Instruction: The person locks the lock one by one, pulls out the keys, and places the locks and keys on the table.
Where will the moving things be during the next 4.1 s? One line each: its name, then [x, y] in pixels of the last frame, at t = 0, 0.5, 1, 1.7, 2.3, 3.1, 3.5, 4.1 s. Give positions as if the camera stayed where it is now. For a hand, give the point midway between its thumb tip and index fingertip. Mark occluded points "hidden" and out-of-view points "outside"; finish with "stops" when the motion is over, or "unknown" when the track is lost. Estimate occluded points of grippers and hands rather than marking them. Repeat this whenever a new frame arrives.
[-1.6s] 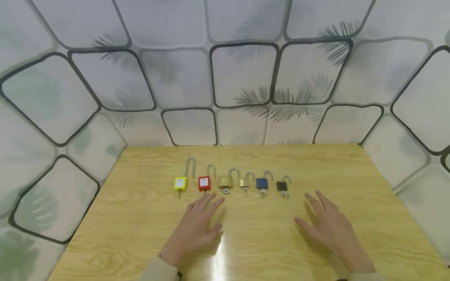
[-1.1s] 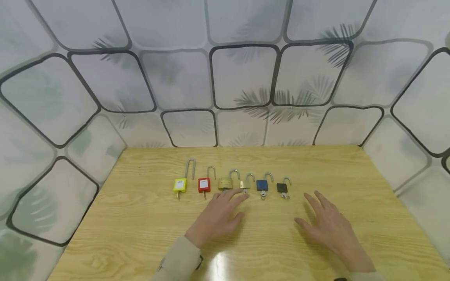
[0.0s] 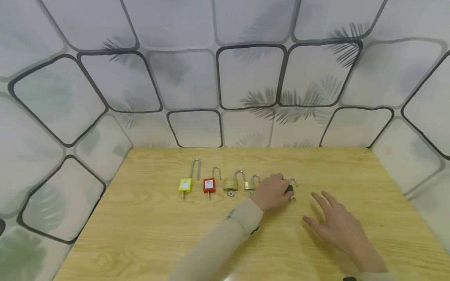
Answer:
black padlock: [290, 188] [291, 188] [291, 186] [294, 189] [283, 199] [277, 197] stops
black padlock's silver key with ring: [292, 197] hidden hidden [290, 202] [281, 211] [276, 209] [273, 209] [272, 210]
left hand: [289, 191] [288, 193] [290, 190] [291, 194] [280, 204] [276, 201] [273, 200] [272, 201]
right hand: [307, 204] [306, 204] [310, 201] [312, 186] [292, 186] [277, 185] [277, 193] [274, 194]

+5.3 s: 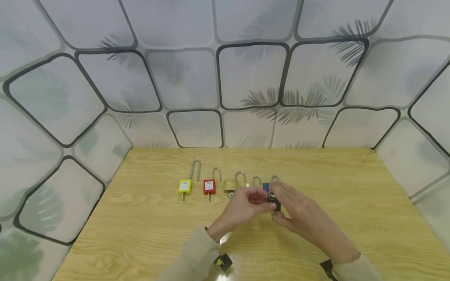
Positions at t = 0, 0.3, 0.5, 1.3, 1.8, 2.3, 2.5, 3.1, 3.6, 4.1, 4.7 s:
black padlock: [274, 201] [270, 198] [265, 191] [264, 190] [262, 188] [255, 180] [249, 176] [250, 183] [254, 187] [260, 191] [282, 188]
black padlock's silver key with ring: [272, 214] [271, 210] [268, 203] [266, 203] [267, 202] [267, 206] [274, 208] [299, 203] stops
left hand: [274, 204] [269, 199] [265, 194] [263, 191] [261, 188] [255, 180] [247, 176] [248, 179] [251, 183] [259, 186] [284, 184]
right hand: [275, 198] [273, 195] [275, 201] [265, 202] [265, 203] [267, 208] [272, 206] [298, 204] [302, 205] [303, 206] [309, 204]

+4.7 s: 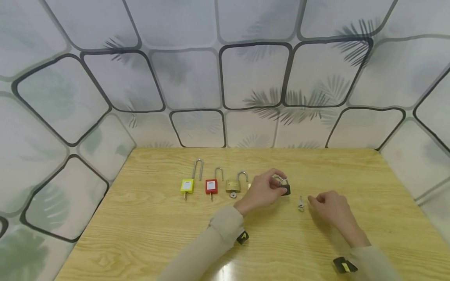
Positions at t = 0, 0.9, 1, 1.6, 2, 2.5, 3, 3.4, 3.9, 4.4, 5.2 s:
black padlock: [284, 188] [292, 184] [292, 183] [297, 185] stops
blue padlock: [271, 186] [271, 186] [271, 186] [271, 186] [271, 186] [271, 186] [275, 187] [270, 188] [268, 188] [269, 192] [271, 199]
blue padlock's silver key with ring: [272, 197] [272, 197] [272, 197] [272, 197] [272, 197] [272, 199] [273, 201] [274, 203] [269, 202] [270, 206] [271, 213]
left hand: [286, 184] [296, 179] [297, 177] [302, 179] [295, 175] [276, 192] [275, 194] [274, 197] [273, 196] [273, 197] [273, 205]
right hand: [311, 204] [315, 200] [315, 200] [317, 200] [317, 200] [318, 201] [316, 201] [315, 201] [312, 199] [301, 191] [291, 190]

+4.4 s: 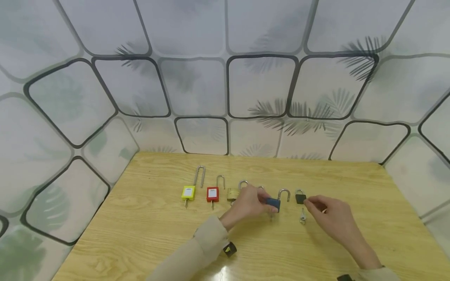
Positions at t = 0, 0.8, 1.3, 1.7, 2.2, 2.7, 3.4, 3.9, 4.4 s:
blue padlock: [274, 203] [276, 211] [278, 214] [282, 215] [282, 215] [279, 213] stops
blue padlock's silver key with ring: [271, 216] [273, 224] [276, 227] [280, 229] [280, 229] [279, 227] [276, 226] stops
left hand: [275, 207] [275, 215] [277, 217] [281, 219] [281, 218] [279, 216] [276, 212] stops
right hand: [304, 202] [293, 201] [290, 198] [285, 198] [283, 199] [280, 198] [277, 206] stops

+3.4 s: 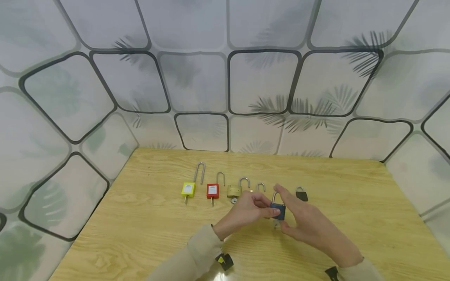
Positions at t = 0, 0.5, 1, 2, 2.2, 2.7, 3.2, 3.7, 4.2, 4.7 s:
blue padlock: [278, 210] [278, 210] [277, 211] [271, 201] stops
blue padlock's silver key with ring: [276, 223] [276, 223] [275, 224] [273, 214] [271, 211] [272, 209] [272, 211] [272, 212] stops
left hand: [277, 210] [276, 210] [275, 211] [270, 202] [268, 199] stops
right hand: [278, 204] [278, 204] [277, 205] [280, 200] [283, 204] [275, 212] [273, 212] stops

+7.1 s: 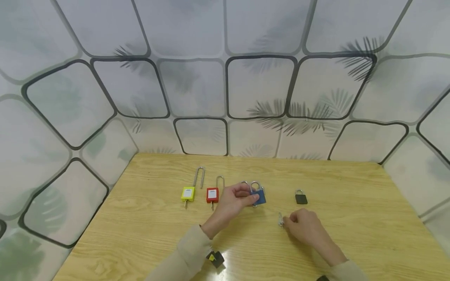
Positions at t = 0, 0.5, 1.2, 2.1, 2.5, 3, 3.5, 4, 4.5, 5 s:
blue padlock: [258, 195] [266, 200] [274, 204] [280, 199] stops
small brass padlock: hidden hidden hidden hidden hidden [255, 196] [256, 196] [256, 194] [259, 197] [263, 207]
left hand: [256, 194] [265, 199] [275, 199] [279, 197] [270, 188] [252, 201] [255, 204] [256, 203] [262, 202] [263, 211]
right hand: [287, 225] [289, 224] [292, 224] [291, 225] [291, 225] [291, 227] [291, 228] [290, 228] [288, 220] [283, 203]

